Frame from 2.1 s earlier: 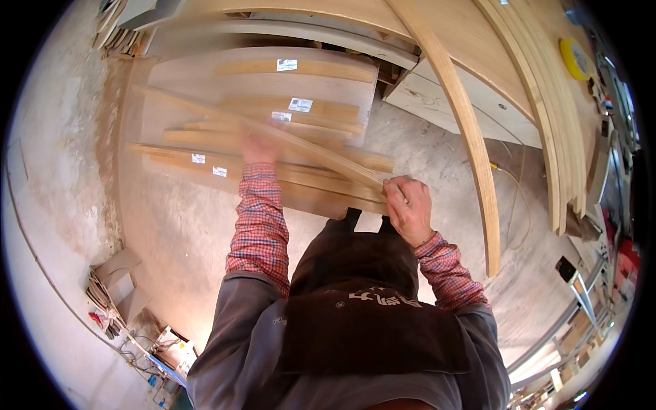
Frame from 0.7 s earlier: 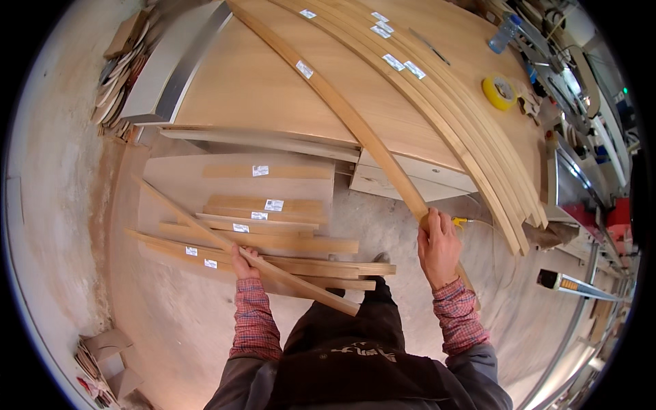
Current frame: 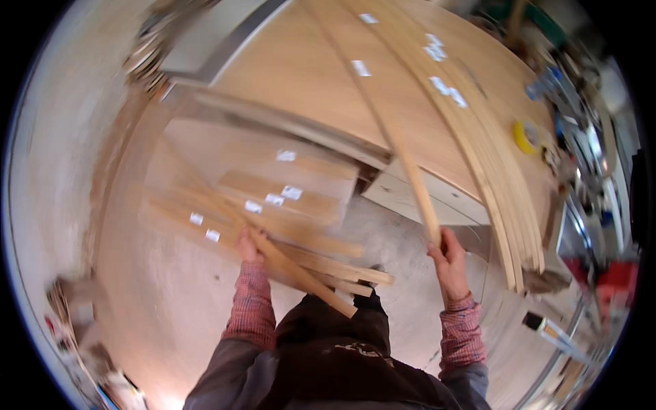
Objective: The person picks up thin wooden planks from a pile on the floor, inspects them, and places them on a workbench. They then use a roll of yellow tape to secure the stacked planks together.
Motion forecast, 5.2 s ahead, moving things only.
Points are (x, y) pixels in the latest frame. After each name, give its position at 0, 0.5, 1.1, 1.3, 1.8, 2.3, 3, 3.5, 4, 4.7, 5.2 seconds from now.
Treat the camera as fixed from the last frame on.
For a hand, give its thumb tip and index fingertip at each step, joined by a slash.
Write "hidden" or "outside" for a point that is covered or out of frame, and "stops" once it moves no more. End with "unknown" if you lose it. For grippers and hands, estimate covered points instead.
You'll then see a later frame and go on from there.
medium-length labelled wooden plank: (251, 232) (243, 200) (299, 184) (289, 177) (305, 176) stops
long labelled wooden plank: (379, 108) (387, 118) (387, 118) (387, 118) (430, 149) (395, 140) stops
long labelled wooden plank: (443, 111) (443, 111) (443, 111) (443, 111) (443, 111) (433, 133) (424, 139) stops
long labelled wooden plank: (453, 106) (453, 106) (453, 106) (453, 106) (453, 106) (451, 134) (463, 144) (453, 136) stops
long labelled wooden plank: (463, 108) (463, 108) (463, 108) (463, 108) (463, 108) (463, 108) (463, 108) (467, 134) (474, 142) stops
left hand: (246, 223)/(253, 222) (258, 215)/(265, 212) (267, 243)/(271, 240) (246, 263)/(251, 264) (348, 207)/(350, 195) (480, 222)/(478, 228) (472, 233)/(469, 238) (465, 226)/(465, 232) (464, 224)/(463, 230) stops
right hand: (433, 247)/(437, 234) (378, 272)/(384, 249) (364, 212)/(375, 221) (359, 211)/(371, 212) (440, 296)/(446, 290) (505, 279)/(504, 274) (513, 277)/(511, 276) (508, 262)/(506, 264) (511, 259)/(505, 265) (512, 273)/(507, 271) (512, 264)/(504, 261)

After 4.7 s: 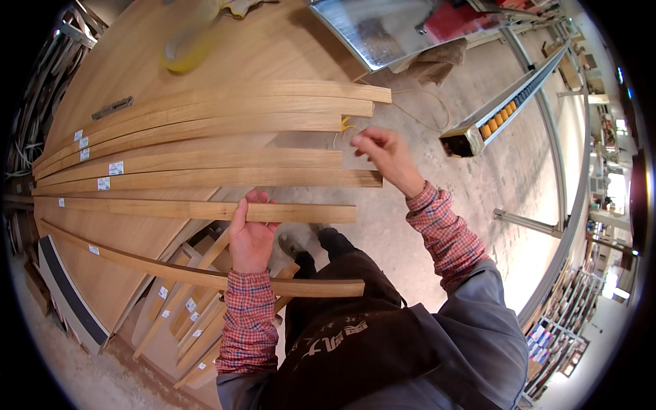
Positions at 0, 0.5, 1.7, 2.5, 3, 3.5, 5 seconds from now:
medium-length labelled wooden plank: (179, 297) (179, 297) (179, 297) (179, 297) (179, 297) (179, 297) (195, 344)
long labelled wooden plank: (154, 207) (152, 205) (154, 200) (153, 203) (148, 188) (143, 163) (136, 184)
long labelled wooden plank: (154, 163) (152, 163) (138, 155) stops
long labelled wooden plank: (169, 100) (169, 100) (171, 102) (164, 108) (149, 113) (136, 114) (136, 114)
left hand: (240, 201)/(253, 192) (241, 198)/(254, 189) (239, 182)/(252, 170) (247, 187)/(260, 176) (258, 165)/(267, 154) (257, 141)/(268, 132) (192, 341)/(195, 334)
right hand: (354, 144)/(350, 145) (341, 137)/(334, 142) (370, 113)/(364, 108) (392, 108)/(400, 92) (373, 105)/(373, 85) (312, 171)/(295, 147) (258, 328)/(255, 316)

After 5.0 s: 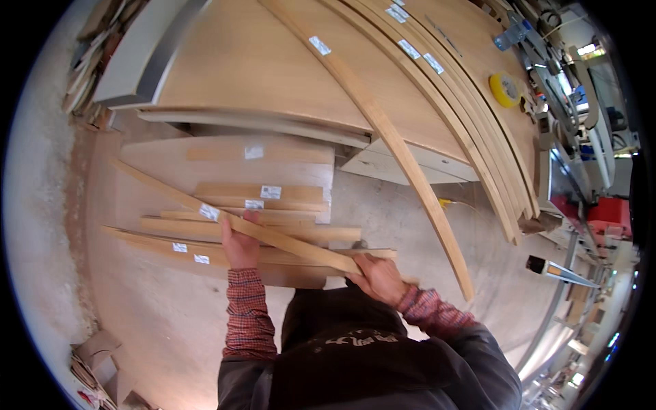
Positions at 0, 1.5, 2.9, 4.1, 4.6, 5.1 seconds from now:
medium-length labelled wooden plank: (241, 225) (398, 109) (403, 108) (415, 110) (381, 117) (375, 113)
long labelled wooden plank: (359, 92) (362, 119) (362, 127) (377, 94) (378, 92) (387, 78)
left hand: (226, 219)/(238, 216) (382, 168)/(410, 186) (386, 157)/(389, 160) (396, 143)/(411, 144) (392, 145)/(407, 139) (407, 148)/(409, 149)
right hand: (349, 274)/(355, 261) (460, 254)/(464, 244) (459, 238)/(463, 227) (469, 261)/(472, 254) (452, 261)/(458, 250) (442, 253)/(448, 244)

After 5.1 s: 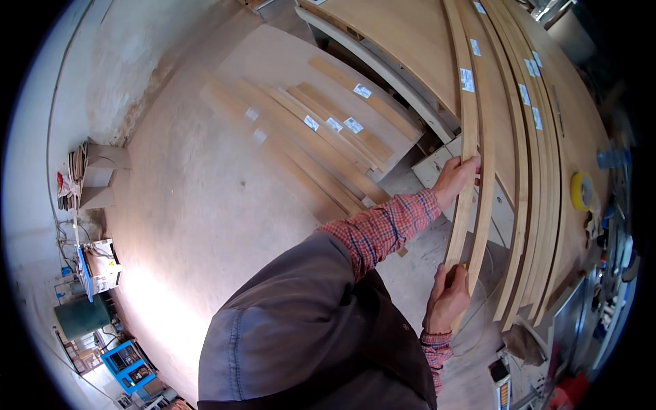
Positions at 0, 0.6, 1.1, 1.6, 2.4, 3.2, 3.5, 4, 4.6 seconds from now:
medium-length labelled wooden plank: (469, 115) (474, 177) (480, 113) (480, 113) (480, 113) (480, 113) (480, 113) (476, 112) (453, 88)
long labelled wooden plank: hidden hidden (300, 172) (291, 164) (291, 164) (281, 176) (246, 157) (223, 99) (203, 43)
thin wooden plank: hidden hidden (311, 163) (295, 157) (291, 149) (302, 163) (298, 148) stops
left hand: (477, 158)/(479, 166) (481, 147)/(477, 162) (313, 162)/(305, 167) (298, 160)/(297, 166) (296, 171)/(291, 177) (274, 149)/(282, 152) (243, 145)/(253, 152) (231, 99)/(240, 107) (214, 67)/(220, 78)
right hand: (444, 269)/(455, 267) (459, 276)/(474, 266) (374, 239)/(389, 224) (377, 241)/(389, 235) (378, 234)/(372, 260) (367, 241)/(369, 235) (371, 226)/(385, 228) (445, 255)/(468, 246) (418, 254)/(421, 253)

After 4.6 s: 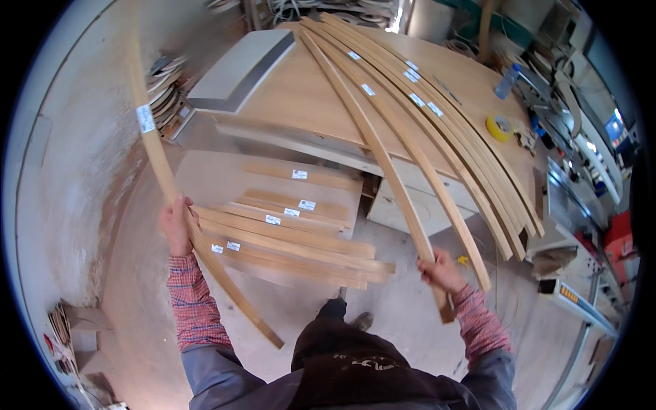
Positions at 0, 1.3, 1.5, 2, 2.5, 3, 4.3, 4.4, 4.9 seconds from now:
medium-length labelled wooden plank: (367, 131) (281, 107) (281, 102) stops
long labelled wooden plank: (395, 123) (395, 123) (395, 123) (395, 123) (395, 123) (395, 123) (395, 123) (395, 123) (377, 132)
long labelled wooden plank: (164, 174) (242, 137) (329, 173) (393, 236) (463, 142) (458, 142) (427, 81) (432, 84) (406, 128)
left hand: (181, 195)/(188, 204) (216, 259)/(218, 267) (231, 287)/(224, 288) (311, 176)/(310, 132) (407, 175)/(403, 176) (410, 189)/(400, 176) (424, 78)/(425, 95) (436, 92)/(436, 105) (398, 162)/(403, 172)
right hand: (417, 263)/(418, 262) (316, 129)/(326, 111) (431, 123)/(423, 74) (490, 328)/(507, 320) (484, 316)/(493, 315) (532, 310)/(543, 303) (421, 263)/(448, 237) (457, 253)/(470, 241) (468, 280)/(474, 275)

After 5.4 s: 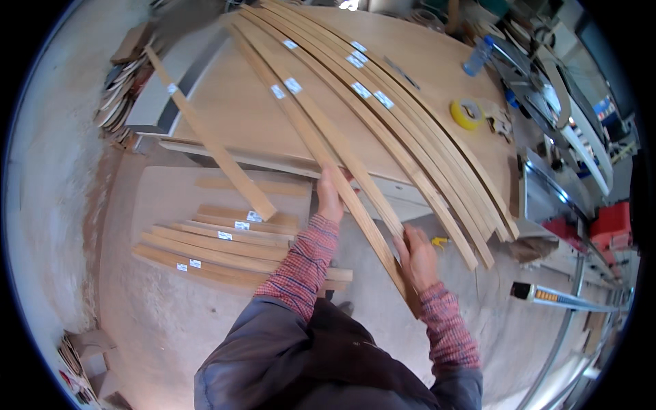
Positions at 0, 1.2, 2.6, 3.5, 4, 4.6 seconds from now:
long labelled wooden plank: (308, 133) (342, 165) (338, 136) (318, 114) stops
long labelled wooden plank: (323, 123) (351, 156) (345, 121) (327, 106) stops
short labelled wooden plank: (247, 215) (247, 215) (247, 215) (247, 215) (247, 215) (222, 231)
left hand: (325, 164)/(342, 170) (295, 241)/(289, 237) (390, 229)/(412, 204) (383, 275)/(380, 253) (284, 308)/(277, 301) (255, 297)/(251, 289)
right hand: (397, 242)/(407, 233) (417, 293)/(442, 270) (442, 255)/(437, 250) (462, 278)/(448, 275) (291, 245)/(291, 230) (287, 239)/(278, 222)

